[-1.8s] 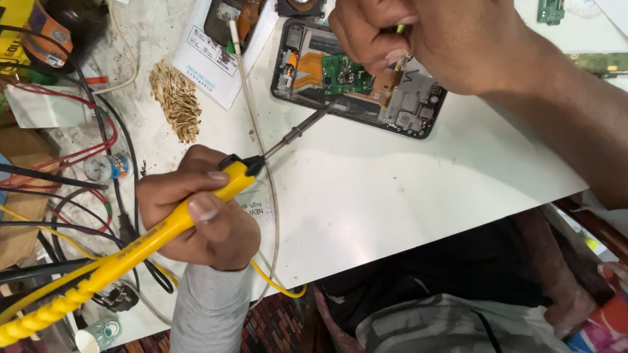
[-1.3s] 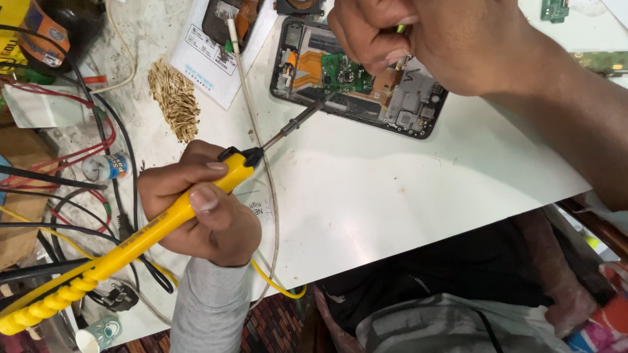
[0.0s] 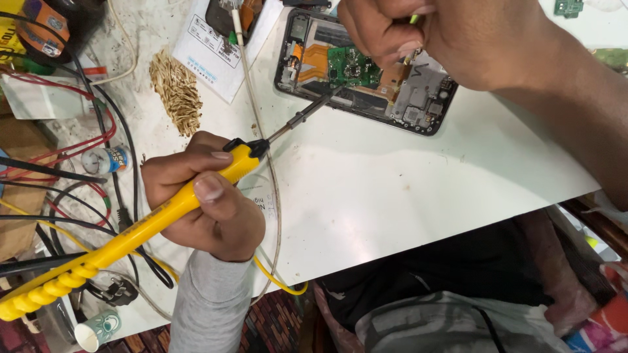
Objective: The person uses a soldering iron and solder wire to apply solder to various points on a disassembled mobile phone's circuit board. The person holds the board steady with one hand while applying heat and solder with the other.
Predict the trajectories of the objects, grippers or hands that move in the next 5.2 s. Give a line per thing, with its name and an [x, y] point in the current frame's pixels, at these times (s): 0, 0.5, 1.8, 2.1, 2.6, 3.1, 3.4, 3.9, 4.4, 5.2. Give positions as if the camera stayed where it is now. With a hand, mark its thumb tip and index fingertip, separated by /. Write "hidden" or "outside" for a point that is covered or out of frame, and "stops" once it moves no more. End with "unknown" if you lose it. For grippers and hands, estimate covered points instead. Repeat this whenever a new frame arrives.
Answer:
yellow soldering iron: [182, 201] [186, 206] [196, 208] [204, 213] [244, 234] [208, 218] [215, 215] [208, 211] [206, 211] [196, 210]
left hand: [207, 179]/[204, 160] [215, 186]/[207, 162] [224, 190]/[214, 164] [235, 190]/[225, 166] [284, 205]/[265, 178] [240, 206]/[228, 172] [247, 203]/[229, 169] [240, 195]/[224, 166] [239, 195]/[222, 168] [226, 189]/[213, 164]
right hand: outside/[427, 36] outside/[424, 23] outside/[420, 39] outside/[424, 43] [360, 8]/[421, 47] outside/[422, 41] outside/[425, 24] outside/[423, 45] outside/[425, 29] [362, 17]/[425, 46]

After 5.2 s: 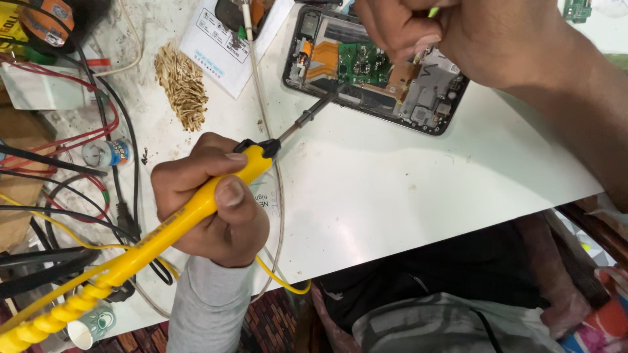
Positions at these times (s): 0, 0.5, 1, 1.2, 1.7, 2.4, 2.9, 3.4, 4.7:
yellow soldering iron: [201, 203] [208, 202] [65, 237] [17, 198] [17, 157] [23, 152] [111, 200] [195, 211] [189, 206]
thin green-handled tool: [433, 13] [432, 16] [449, 10] [453, 0] outside outside outside [474, 7] [462, 14]
left hand: [233, 183]/[219, 158] [244, 179]/[227, 156] [80, 201]/[90, 176] [32, 145]/[60, 147] [44, 119]/[68, 130] [34, 119]/[64, 128] [116, 170]/[137, 154] [218, 185]/[212, 166] [221, 168]/[221, 152]
right hand: [376, 11]/[438, 43] outside/[446, 12] outside outside outside outside outside outside/[478, 1] outside/[471, 5]

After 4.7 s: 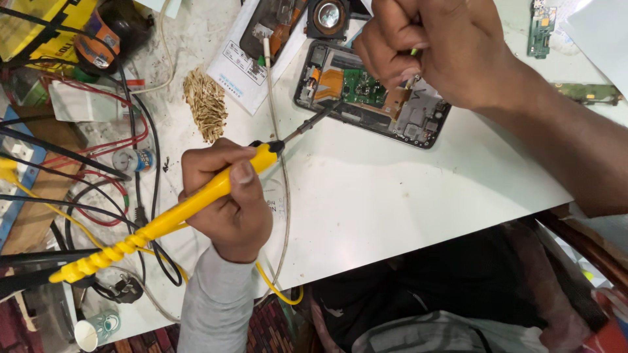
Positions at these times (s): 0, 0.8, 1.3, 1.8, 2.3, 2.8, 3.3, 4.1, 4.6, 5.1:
yellow soldering iron: [211, 192] [235, 196] [204, 189] [86, 176] [75, 171] [79, 171] [219, 227] [259, 216] [259, 212] [260, 210]
thin green-handled tool: [414, 52] [414, 49] [414, 47] [422, 46] [430, 43] [425, 46] [420, 51] [421, 56] stops
left hand: [240, 162]/[240, 153] [278, 175]/[263, 161] [244, 169]/[237, 157] [101, 140]/[118, 145] [102, 130]/[130, 143] [106, 138]/[127, 140] [252, 211]/[231, 179] [295, 197]/[272, 174] [297, 190]/[275, 173] [297, 185]/[278, 169]
right hand: outside/[425, 48] outside/[421, 43] outside/[424, 41] [403, 1]/[430, 49] outside/[440, 45] outside/[441, 52] outside/[427, 42] outside/[428, 47] outside/[429, 48] outside/[432, 48]

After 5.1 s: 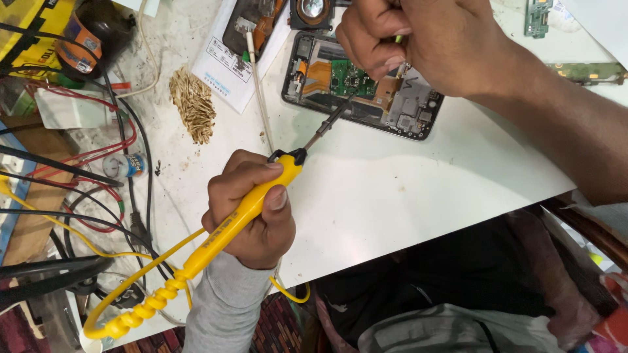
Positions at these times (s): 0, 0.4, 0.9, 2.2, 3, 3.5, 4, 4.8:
yellow soldering iron: [246, 210] [253, 213] [272, 235] [236, 204] [230, 201] [253, 207] [269, 219] [226, 196]
left hand: [282, 182]/[263, 167] [293, 186]/[274, 167] [325, 205]/[300, 183] [270, 186]/[252, 165] [265, 176]/[249, 159] [294, 179]/[272, 162] [319, 192]/[297, 170] [257, 173]/[250, 161]
right hand: outside/[413, 29] outside/[408, 31] outside/[407, 25] outside/[411, 27] outside/[408, 29] [368, 3]/[407, 30] [365, 3]/[404, 33] [361, 11]/[404, 44]

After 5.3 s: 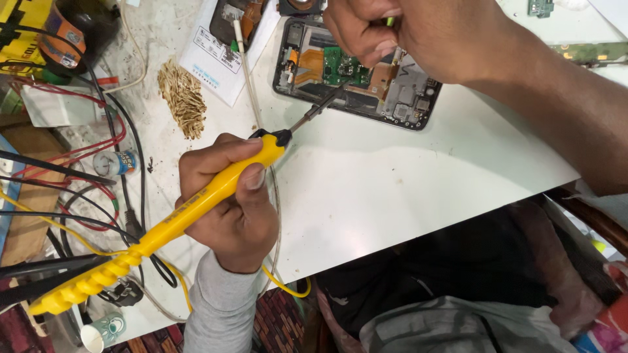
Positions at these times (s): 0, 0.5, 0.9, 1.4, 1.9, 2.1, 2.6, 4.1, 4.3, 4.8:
yellow soldering iron: [218, 188] [217, 198] [218, 196] [229, 198] [249, 213] [289, 242] [256, 231] [253, 221] [253, 220] [208, 236]
small green circuit board: [346, 68] [346, 68] [346, 68] [346, 68] [346, 68] [346, 68] [344, 67] [344, 63] [364, 64] [364, 64]
left hand: [254, 161]/[245, 148] [254, 176]/[237, 155] [255, 170]/[240, 152] [266, 170]/[250, 158] [294, 191]/[268, 168] [345, 210]/[316, 178] [303, 200]/[277, 173] [301, 196]/[270, 169] [301, 192]/[272, 168] [248, 204]/[226, 172]
right hand: outside/[401, 20] outside/[404, 30] outside/[403, 23] outside/[404, 32] outside/[401, 34] outside/[403, 32] outside/[407, 19] outside/[395, 15] outside/[395, 18] outside/[402, 11]

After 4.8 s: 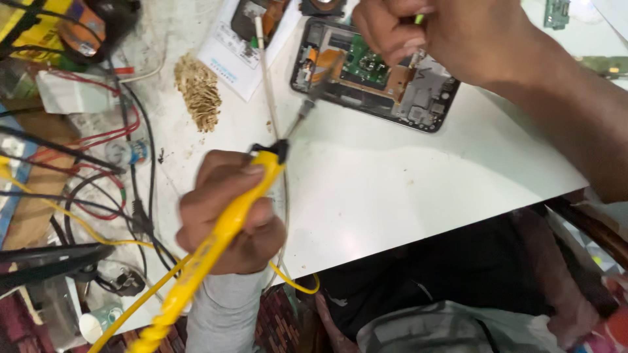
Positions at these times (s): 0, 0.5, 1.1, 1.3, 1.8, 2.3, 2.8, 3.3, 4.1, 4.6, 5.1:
yellow soldering iron: [230, 222] [101, 184] [92, 158] [92, 158] [92, 158] [197, 215] [300, 217] [308, 216] [315, 212] [315, 211] [309, 212]
thin green-handled tool: [419, 19] [444, 22] [456, 17] [454, 21] [455, 18] [469, 18] hidden hidden hidden hidden hidden
left hand: [269, 192]/[248, 162] [118, 135]/[133, 143] [116, 123]/[139, 137] [116, 124]/[138, 137] [111, 124]/[131, 131] [217, 190]/[211, 161] [339, 189]/[318, 169] [347, 185]/[326, 166] [349, 183]/[331, 165] [347, 183]/[327, 166] [343, 185]/[321, 166]
right hand: outside/[423, 16] outside/[467, 19] outside/[477, 12] outside/[475, 16] outside/[483, 13] outside/[487, 1] outside/[470, 16] stops

